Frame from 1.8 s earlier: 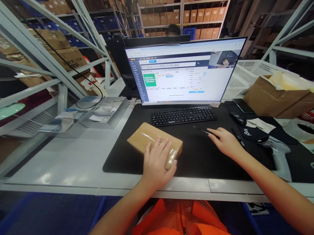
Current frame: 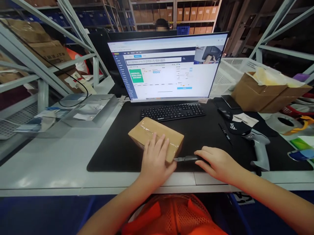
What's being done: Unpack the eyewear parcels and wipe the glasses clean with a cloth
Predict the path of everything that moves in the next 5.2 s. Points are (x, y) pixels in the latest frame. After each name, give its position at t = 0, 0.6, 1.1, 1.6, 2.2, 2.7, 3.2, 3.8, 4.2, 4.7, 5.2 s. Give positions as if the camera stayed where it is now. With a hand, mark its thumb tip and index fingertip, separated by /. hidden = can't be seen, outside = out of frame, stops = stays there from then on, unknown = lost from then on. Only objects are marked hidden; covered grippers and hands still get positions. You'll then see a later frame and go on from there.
small brown cardboard parcel: (156, 139) (157, 138) (157, 137) (157, 137) (156, 138) (156, 137) (156, 138) (168, 140) (166, 140) stops
black utility knife: (189, 159) (190, 156) (189, 155) (189, 153) (210, 122) (193, 147) (208, 124) (195, 132) (163, 147) (160, 144) (186, 138)
left hand: (173, 158)/(170, 140) (172, 155)/(170, 141) (172, 156)/(170, 139) (172, 156)/(170, 140) (172, 156)/(169, 141) (172, 154)/(170, 141) (171, 158)/(170, 142) (149, 154)/(146, 139) (151, 155)/(154, 148) stops
right hand: (197, 160)/(195, 156) (198, 157)/(195, 152) (197, 156)/(195, 152) (196, 154)/(194, 151) (214, 125)/(214, 123) (201, 150)/(198, 145) (211, 127)/(211, 126) (195, 130)/(191, 137) (175, 151)/(168, 144) (172, 151)/(165, 142) (196, 144)/(189, 134)

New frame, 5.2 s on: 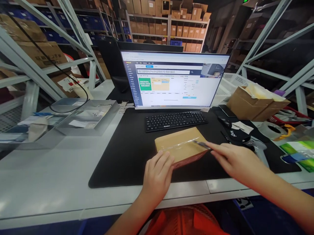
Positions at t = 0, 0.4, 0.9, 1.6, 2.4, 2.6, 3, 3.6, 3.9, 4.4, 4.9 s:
black utility knife: (205, 146) (187, 150) (205, 145) (196, 149) (210, 142) (231, 134) (209, 136) stops
left hand: (169, 165)/(173, 157) (170, 166)/(173, 158) (169, 165)/(173, 158) (168, 166)/(173, 157) (169, 165)/(173, 157) (170, 167)/(173, 157) (192, 142)/(191, 126) (187, 125)/(189, 124) (181, 123)/(181, 126) (176, 146)/(179, 146) (174, 158)/(174, 150)
right hand: (214, 151)/(205, 142) (200, 157)/(189, 147) (216, 151)/(208, 142) (209, 154)/(198, 144) (221, 146)/(213, 139) (237, 138)/(235, 136) (213, 139)/(208, 135) (202, 146)/(198, 132) (201, 147)/(194, 138) (200, 150)/(199, 150) (203, 178)/(191, 155)

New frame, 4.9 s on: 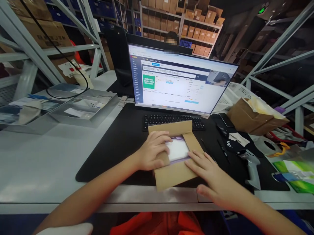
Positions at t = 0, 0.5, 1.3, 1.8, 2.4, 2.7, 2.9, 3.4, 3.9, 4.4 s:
small brown cardboard parcel: (176, 157) (177, 155) (176, 154) (176, 154) (176, 154) (176, 154) (176, 154) (176, 154) (177, 151) (107, 142)
purple pouch with white contents: (177, 150) (177, 150) (172, 144) (190, 129) (203, 99) (213, 111) (214, 114) (218, 119) (258, 100) (222, 117)
white eyewear box sleeve with glasses print: hidden hidden (173, 151) (173, 151) (173, 151) (173, 151) (173, 151) (173, 151) (173, 151) (109, 138)
left hand: (168, 165)/(169, 156) (145, 167)/(142, 161) (163, 123)/(162, 126) (172, 73)/(161, 82) (179, 64)/(176, 71) (198, 102)/(190, 104) (211, 99)/(191, 107) (201, 103)/(180, 109) (164, 176)/(158, 147) (129, 167)/(113, 143)
right hand: (194, 189)/(186, 163) (197, 143)/(201, 149) (187, 140)/(181, 131) (214, 111)/(215, 124) (221, 110)/(209, 102) (227, 113)/(221, 113) (232, 117)/(225, 118) (239, 118)/(234, 118) (271, 112)/(270, 107) (243, 117)/(240, 116)

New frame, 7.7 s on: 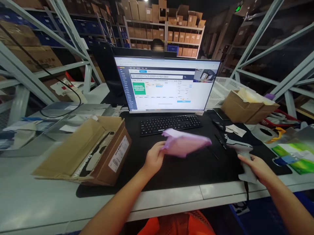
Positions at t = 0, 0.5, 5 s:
small brown cardboard parcel: (92, 152) (92, 152) (185, 148)
purple pouch with white contents: (185, 144) (194, 171) hidden
left hand: (163, 150)/(169, 150) (172, 159)/(175, 158) (160, 137)/(170, 134)
right hand: (237, 155)/(239, 160) (214, 167)/(190, 159) (189, 146)/(181, 117)

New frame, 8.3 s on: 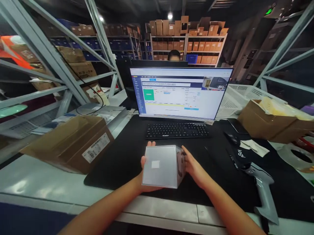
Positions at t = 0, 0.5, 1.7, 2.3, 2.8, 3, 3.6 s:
white eyewear box sleeve with glasses print: (163, 167) (155, 165) (162, 152) (156, 150) (158, 161) (152, 159) (109, 152)
inner eyewear box with black top: hidden hidden (189, 153) (193, 154) (188, 174) (185, 171) (169, 170)
right hand: (188, 152)/(181, 146) (179, 171)/(181, 170) (196, 149)/(202, 158) (197, 149)/(197, 149) (178, 193)/(181, 150) (179, 187)/(180, 149) (176, 194)/(174, 153)

